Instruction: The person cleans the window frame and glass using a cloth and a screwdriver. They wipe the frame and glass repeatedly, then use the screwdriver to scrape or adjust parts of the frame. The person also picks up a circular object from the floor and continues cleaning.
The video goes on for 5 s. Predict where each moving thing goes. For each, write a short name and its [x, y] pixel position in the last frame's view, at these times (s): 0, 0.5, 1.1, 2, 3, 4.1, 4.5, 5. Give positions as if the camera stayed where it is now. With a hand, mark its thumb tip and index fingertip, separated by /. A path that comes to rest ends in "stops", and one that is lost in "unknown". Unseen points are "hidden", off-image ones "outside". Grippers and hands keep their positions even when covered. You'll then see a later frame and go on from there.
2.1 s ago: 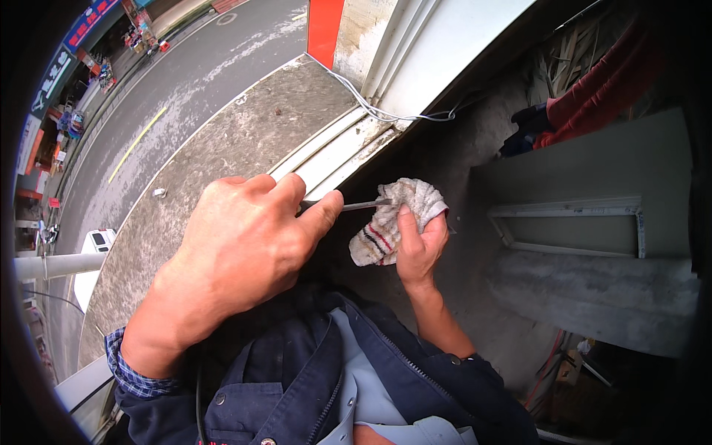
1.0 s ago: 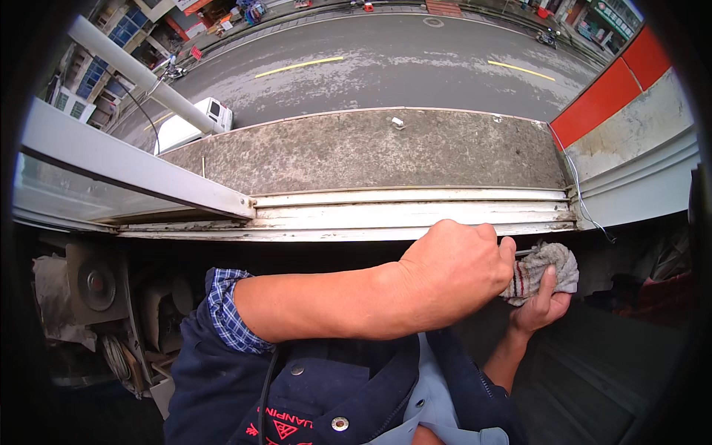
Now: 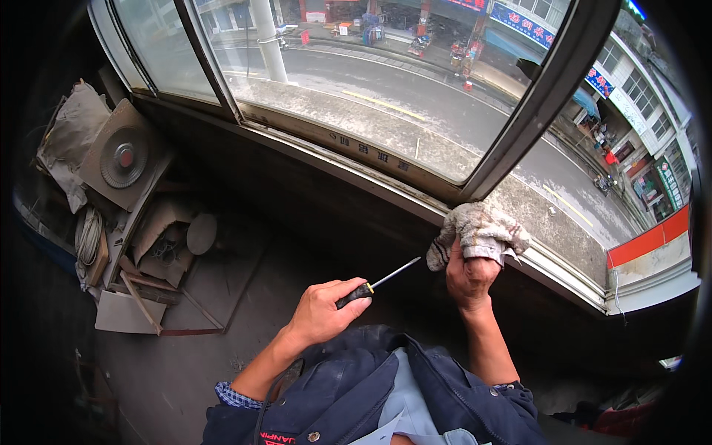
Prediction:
striped off-white cloth: [478, 231] [365, 169] [300, 144] [215, 232] [248, 255] [286, 264] [326, 282] [328, 283]
black and yellow screwdriver: [368, 288] [280, 280] [276, 263] [196, 243] [238, 250] [287, 260] [315, 273] [305, 268]
brown-framed sliding window sash with latch: [172, 50] [172, 50] [172, 50] [172, 50] [231, 48] [459, 50] [497, 95] [554, 138]
left hand: [368, 302]/[366, 283] [280, 288]/[280, 276] [277, 273]/[275, 266] [213, 247]/[205, 251] [248, 262]/[249, 255] [290, 277]/[291, 263] [320, 291]/[319, 276] [311, 291]/[304, 282]
right hand: [465, 235]/[465, 224] [344, 174]/[340, 164] [277, 157]/[279, 153] [233, 110]/[256, 84] [371, 139]/[398, 134] [572, 254]/[573, 275] [585, 272]/[578, 284] [598, 281]/[582, 302]

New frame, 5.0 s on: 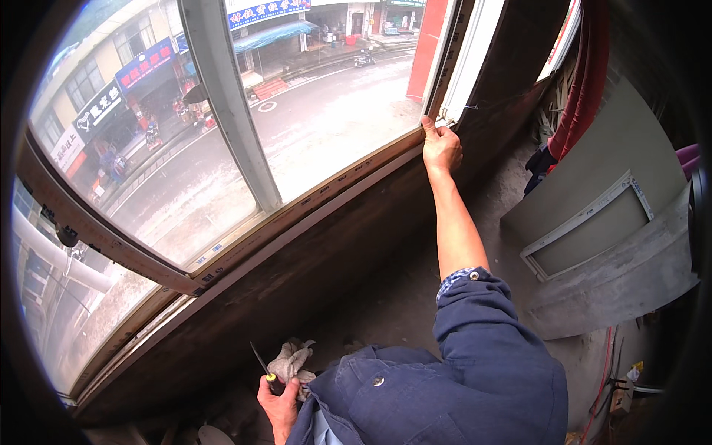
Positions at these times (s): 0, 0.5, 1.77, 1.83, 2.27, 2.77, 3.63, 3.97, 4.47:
striped off-white cloth: [291, 363] [283, 370] [296, 363] [295, 362] [292, 348] [279, 282] hidden hidden outside
black and yellow screwdriver: [270, 376] [265, 376] [283, 363] [283, 363] [271, 360] [207, 332] [203, 294] [194, 300] [190, 309]
brown-framed sliding window sash with latch: [250, 106] [239, 115] [226, 116] outside stops
left hand: [294, 380]/[283, 382] [288, 380]/[278, 383] [304, 370]/[293, 364] [305, 370]/[293, 365] [298, 370]/[285, 361] [228, 328]/[210, 316] [221, 285]/[205, 281] [217, 290]/[205, 286] [208, 294]/[198, 291]
right hand: [420, 115]/[430, 137] [432, 109]/[441, 128] [422, 121]/[424, 145] [403, 141]/[410, 166] [313, 371]/[294, 344] [285, 291]/[281, 265] unknown

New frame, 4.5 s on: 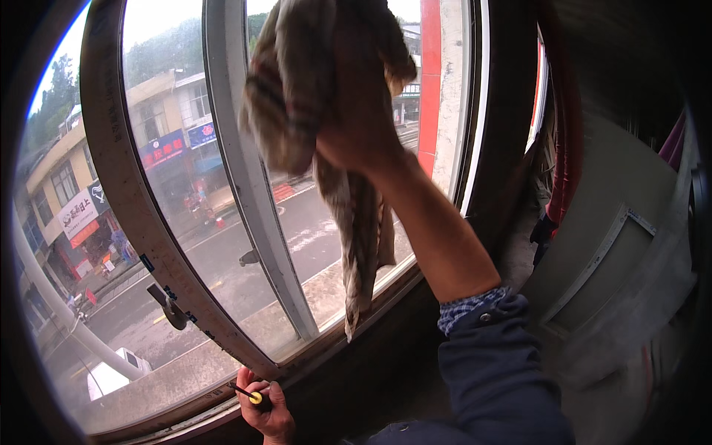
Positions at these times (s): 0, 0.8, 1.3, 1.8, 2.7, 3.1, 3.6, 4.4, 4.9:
striped off-white cloth: [323, 122] [468, 148] [448, 206] [389, 300] [360, 330] [437, 263] [458, 246] [197, 174] [305, 350]
black and yellow screwdriver: [255, 397] [247, 387] [247, 383] [248, 376] [247, 390] [236, 396] [240, 385] [256, 387] [257, 386]
left hand: [275, 385]/[265, 382] [266, 372]/[249, 367] [269, 367]/[250, 363] [269, 366]/[254, 362] [271, 378]/[259, 372] [256, 381]/[252, 378] [261, 374]/[249, 368] [284, 383]/[274, 368] [287, 386]/[276, 366]
right hand: [277, 108]/[296, 37] [448, 91]/[456, 71] [437, 180]/[459, 160] [391, 295]/[366, 289] [357, 342]/[357, 330] [431, 268]/[435, 258] [449, 249]/[453, 236] [148, 168]/[162, 63] [295, 363]/[275, 346]

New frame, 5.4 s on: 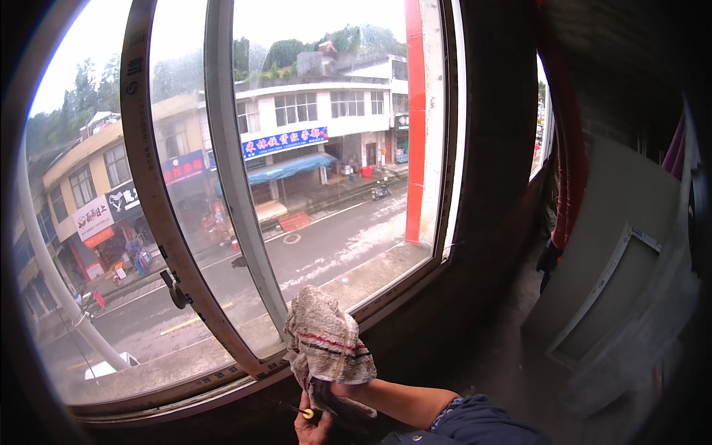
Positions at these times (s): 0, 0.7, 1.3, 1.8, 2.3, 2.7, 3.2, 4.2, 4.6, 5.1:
striped off-white cloth: [326, 345] [344, 356] [335, 192] [414, 74] [430, 183] [417, 249] outside outside outside outside
black and yellow screwdriver: [307, 413] [298, 373] [164, 343] [163, 350] [181, 308] [282, 420] outside outside outside outside
left hand: [326, 411]/[316, 394] [326, 377]/[310, 348] [171, 323]/[144, 296] [178, 324]/[151, 301] [208, 291]/[178, 271] [298, 413]/[285, 408] outside outside outside outside
right hand: [322, 346]/[308, 335] [345, 366]/[337, 344] [310, 197]/[317, 162] [409, 61]/[433, 40] [394, 171]/[409, 144] [372, 257]/[375, 231] outside outside outside outside

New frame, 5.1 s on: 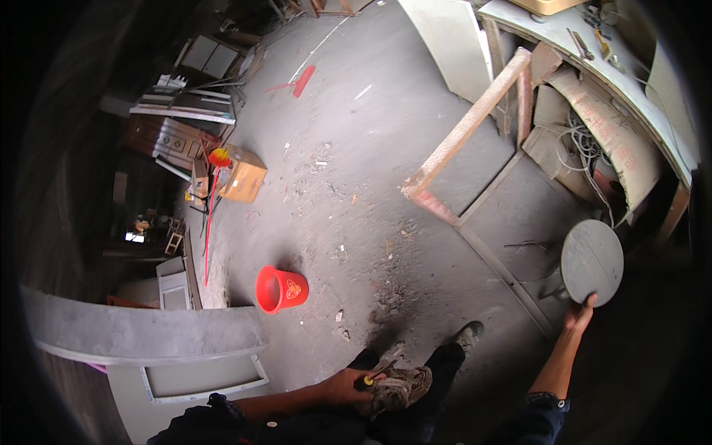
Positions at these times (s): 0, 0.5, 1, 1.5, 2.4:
striped off-white cloth: [398, 388] [373, 379] [310, 333] [312, 351] [292, 390]
black and yellow screwdriver: [368, 379] [353, 363] [300, 313] [302, 334] [288, 380]
round gray stool: [592, 263] [550, 337] [425, 419] [379, 412] [362, 408]
left hand: [371, 398]/[384, 376] [346, 380]/[368, 362] [295, 328]/[314, 322] [294, 342]/[310, 339] [280, 382]/[299, 387]
right hand: [597, 292]/[589, 283] [544, 377]/[546, 359] [414, 434]/[416, 427] [359, 414]/[366, 408] [338, 395]/[345, 392]

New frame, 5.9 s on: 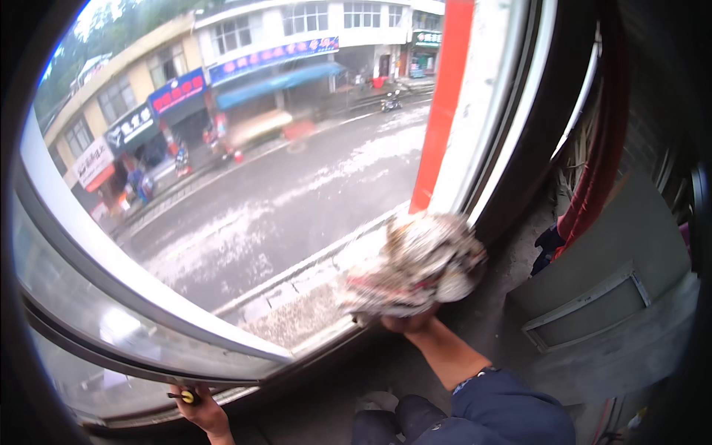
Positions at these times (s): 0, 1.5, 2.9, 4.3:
striped off-white cloth: [417, 267] hidden [239, 258] hidden
black and yellow screwdriver: [186, 396] hidden [220, 367] [205, 376]
left hand: [199, 386]/[174, 376] [224, 371]/[209, 365] [235, 365]/[215, 358] [221, 374]/[207, 370]

